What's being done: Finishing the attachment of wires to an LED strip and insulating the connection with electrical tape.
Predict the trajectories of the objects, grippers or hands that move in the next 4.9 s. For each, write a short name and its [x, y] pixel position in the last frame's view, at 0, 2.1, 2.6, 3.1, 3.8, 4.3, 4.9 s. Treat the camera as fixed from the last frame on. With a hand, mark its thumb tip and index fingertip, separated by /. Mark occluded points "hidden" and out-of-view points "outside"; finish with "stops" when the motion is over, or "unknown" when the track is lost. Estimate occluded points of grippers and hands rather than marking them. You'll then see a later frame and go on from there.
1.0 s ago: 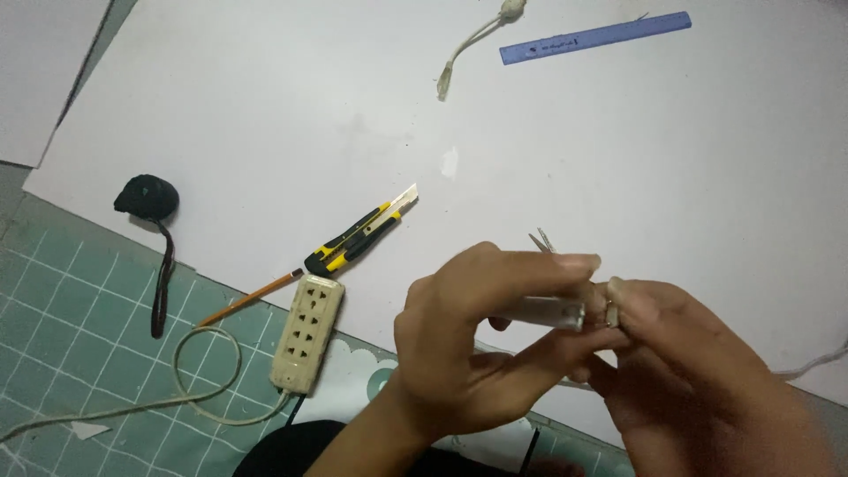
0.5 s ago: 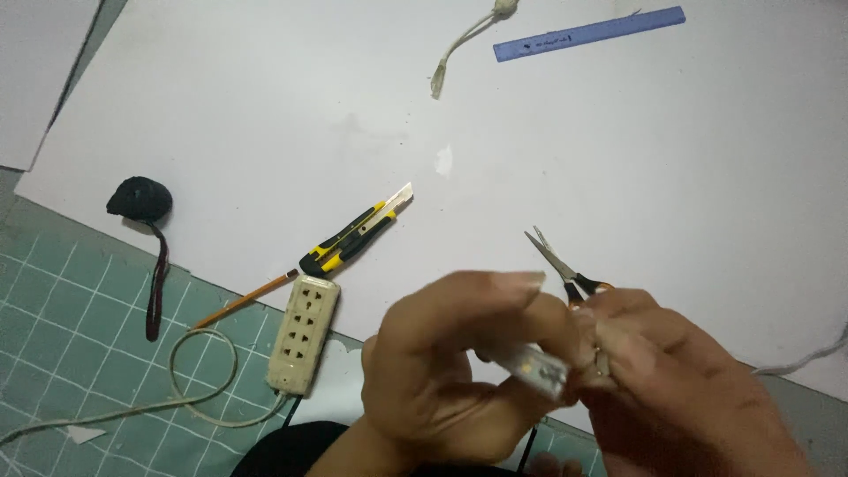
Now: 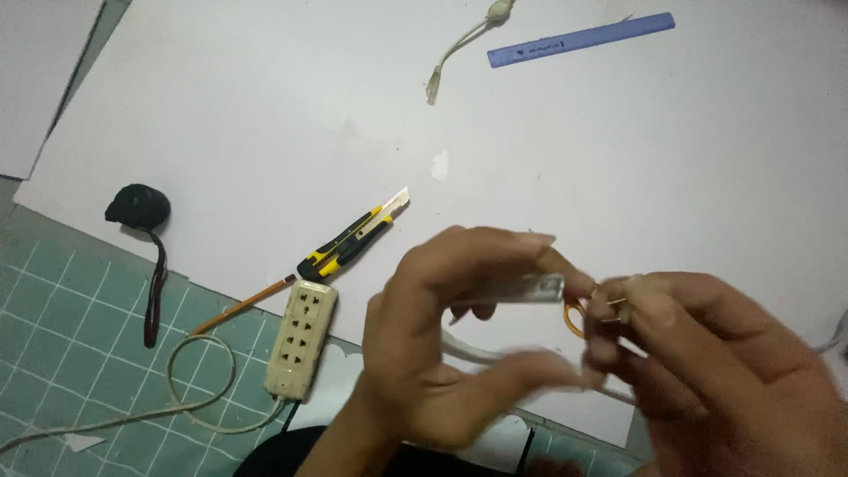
white LED strip: [525, 289] [569, 330] [573, 327] [587, 316] [608, 302] [585, 286] [590, 326]
white two-pin connector: [619, 309] hidden hidden hidden [638, 301] [626, 288] [631, 326]
left hand: [567, 360]/[525, 240] [543, 338]/[526, 261] [540, 337]/[530, 267] [562, 332]/[572, 279] [586, 317]/[599, 295] [560, 302]/[567, 277] [549, 322]/[566, 311]

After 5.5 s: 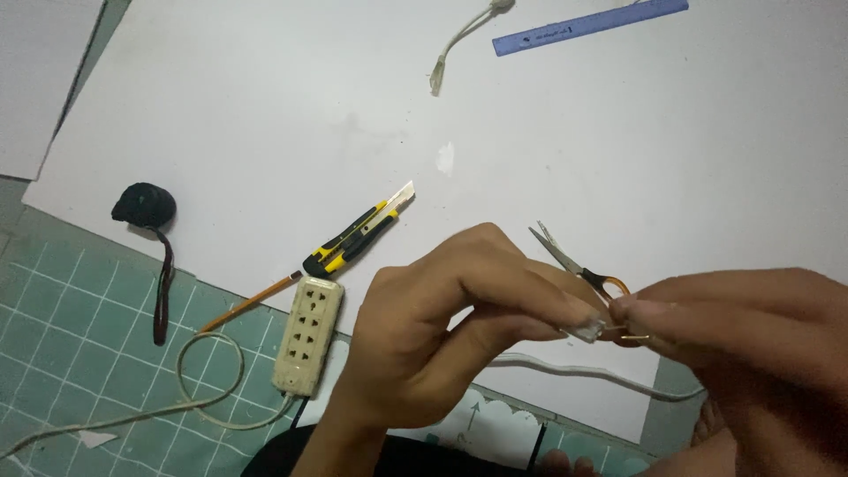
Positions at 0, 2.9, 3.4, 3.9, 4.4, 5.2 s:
white LED strip: [586, 329] [604, 310] [597, 303] [599, 297] [599, 298] [579, 287]
white two-pin connector: [632, 333] [635, 311] [623, 306] [625, 301] [621, 297] [604, 284]
left hand: [552, 326]/[564, 320] [554, 306]/[566, 298] [548, 302]/[567, 288] [552, 306]/[566, 283] [562, 304]/[572, 291] [552, 290]/[576, 261]
right hand: [684, 350]/[640, 321] outside/[647, 295] outside/[645, 314] outside/[645, 314] outside/[636, 308] [644, 302]/[630, 283]

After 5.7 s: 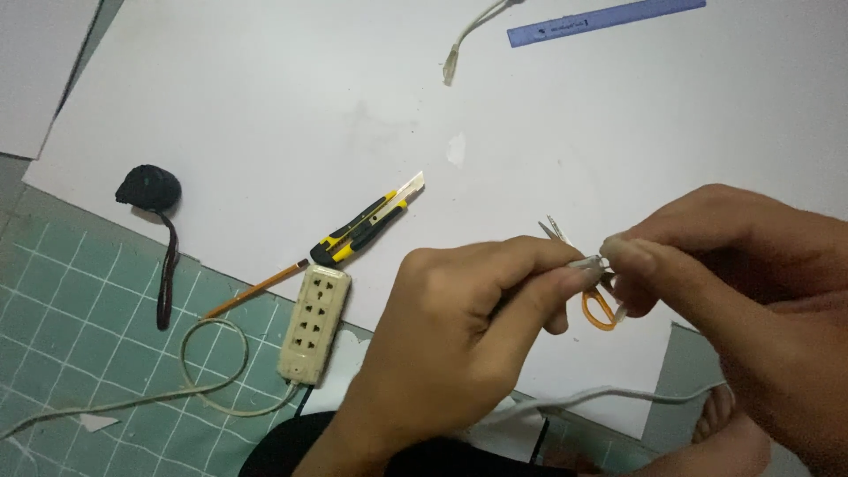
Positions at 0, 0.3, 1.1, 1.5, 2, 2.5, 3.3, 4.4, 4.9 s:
white LED strip: [586, 266] [583, 266] [598, 275] [601, 279] [602, 289] [593, 297] [607, 310] [615, 292] [601, 286]
white two-pin connector: [606, 264] [602, 262] [634, 276] [640, 283] [639, 286] [646, 295] [661, 321] [639, 288] [618, 282]
left hand: [571, 285]/[589, 286] [572, 285]/[590, 286] [587, 297]/[589, 270] [590, 303]/[587, 273] [597, 318]/[592, 288] [597, 326]/[589, 285] [593, 331]/[593, 299] [595, 304]/[609, 304] [583, 302]/[590, 308]
right hand: [631, 271]/[627, 268] [627, 270]/[616, 270] [659, 272]/[625, 272] [666, 305]/[633, 270] [674, 312]/[649, 268] [678, 326]/[651, 288] [709, 336]/[670, 306] [662, 319]/[650, 301] [638, 297]/[621, 296]

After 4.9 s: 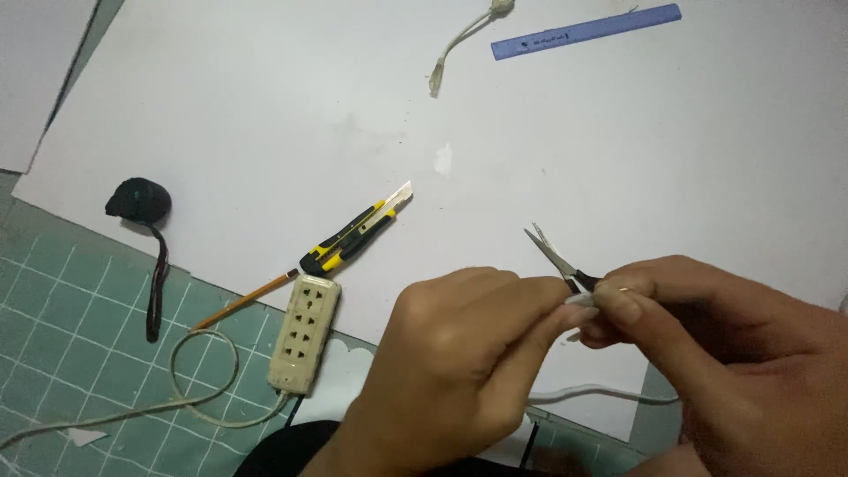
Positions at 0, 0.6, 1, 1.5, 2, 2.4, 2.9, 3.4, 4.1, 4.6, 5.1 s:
white LED strip: [579, 301] [575, 263] [623, 261] [579, 307] [583, 311] [582, 305] [564, 289] [583, 305] [594, 301] [588, 295] [600, 295]
white two-pin connector: [599, 295] [596, 251] [647, 245] [563, 292] [572, 289] [571, 291] [549, 271] [573, 293] [588, 288] [587, 281] [592, 258]
left hand: [562, 315]/[568, 322] [564, 282]/[560, 290] [566, 273]/[578, 279] [551, 287]/[557, 284] [563, 298]/[568, 298] [567, 294]/[573, 294] [542, 264]/[543, 257] [561, 289]/[564, 312] [578, 291]/[592, 307] [576, 290]/[581, 309] [556, 282]/[559, 283]
right hand: [618, 310]/[602, 309] [633, 265]/[580, 246] [598, 279]/[567, 291] [589, 343]/[564, 312] [593, 343]/[568, 330] [588, 328]/[566, 320] [597, 313]/[554, 305] [601, 330]/[574, 316] [613, 318]/[591, 302] [605, 314]/[587, 299] [600, 343]/[583, 278]

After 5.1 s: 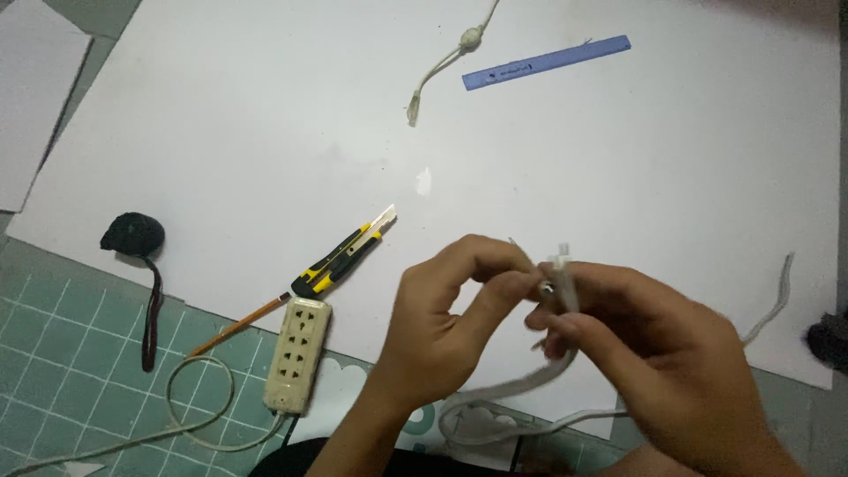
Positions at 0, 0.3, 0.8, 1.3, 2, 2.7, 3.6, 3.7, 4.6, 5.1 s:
white LED strip: [567, 294] [562, 295] [568, 300] [576, 305] [579, 297] [585, 307] [577, 313] stops
white two-pin connector: [559, 261] [567, 262] [572, 267] [569, 279] [571, 272] [579, 281] [568, 289] [563, 291] stops
left hand: [523, 283]/[528, 284] [539, 301]/[546, 283] [541, 302]/[550, 284] [567, 326]/[564, 309] [551, 313]/[573, 301] [557, 318]/[582, 305] [549, 309]/[606, 273] [545, 312]/[608, 274] [551, 316]/[600, 270] [553, 320]/[607, 275]
right hand: [569, 338]/[552, 280] [583, 331]/[530, 305] [584, 334]/[531, 314] [583, 323]/[517, 322] [582, 351]/[577, 314] [591, 365]/[590, 319] [578, 355]/[571, 307] [573, 354]/[579, 305] [573, 358]/[583, 308] [580, 351]/[586, 316]

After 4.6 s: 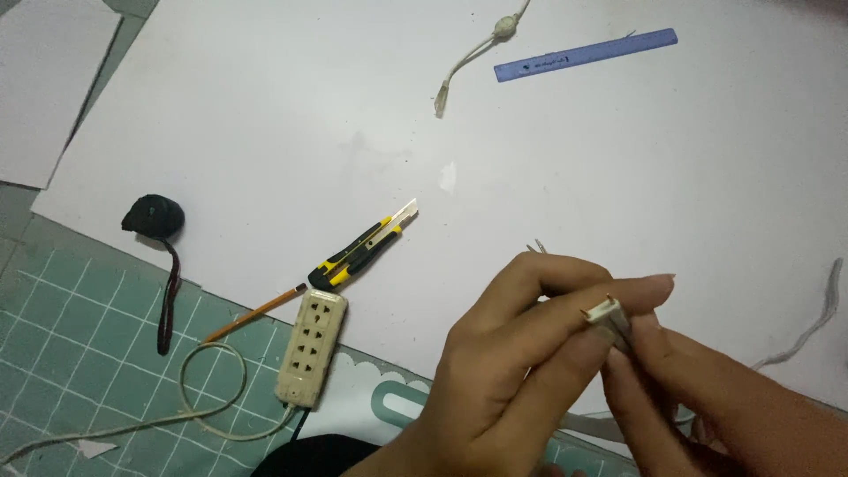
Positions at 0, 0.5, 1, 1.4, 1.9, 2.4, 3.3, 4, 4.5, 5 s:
white LED strip: [617, 331] [619, 331] [607, 291] [626, 355] [668, 407] [501, 250] [333, 320] [348, 339] [372, 348] [444, 403]
white two-pin connector: [603, 310] [601, 311] [590, 260] [654, 228] [701, 217] [735, 209] [259, 120] [332, 219] [369, 147] [453, 189]
black electrical tape roll: outside outside outside outside outside outside outside [575, 240] [450, 304] hidden
left hand: [593, 341]/[653, 291] [595, 345]/[661, 297] [572, 294]/[642, 269] [648, 252]/[665, 253] [398, 198]/[397, 186] [361, 270]/[360, 252] [262, 182]/[272, 205] [313, 274]/[318, 292] [348, 218]/[333, 183] [426, 264]/[411, 227]
right hand: [606, 378]/[622, 326] [614, 372]/[625, 335] [604, 350]/[630, 309] [643, 295]/[643, 280] [816, 355]/[811, 332] [668, 218]/[655, 202] [670, 272]/[661, 267] [569, 208]/[584, 201] [497, 194]/[486, 164] [543, 265]/[517, 222]

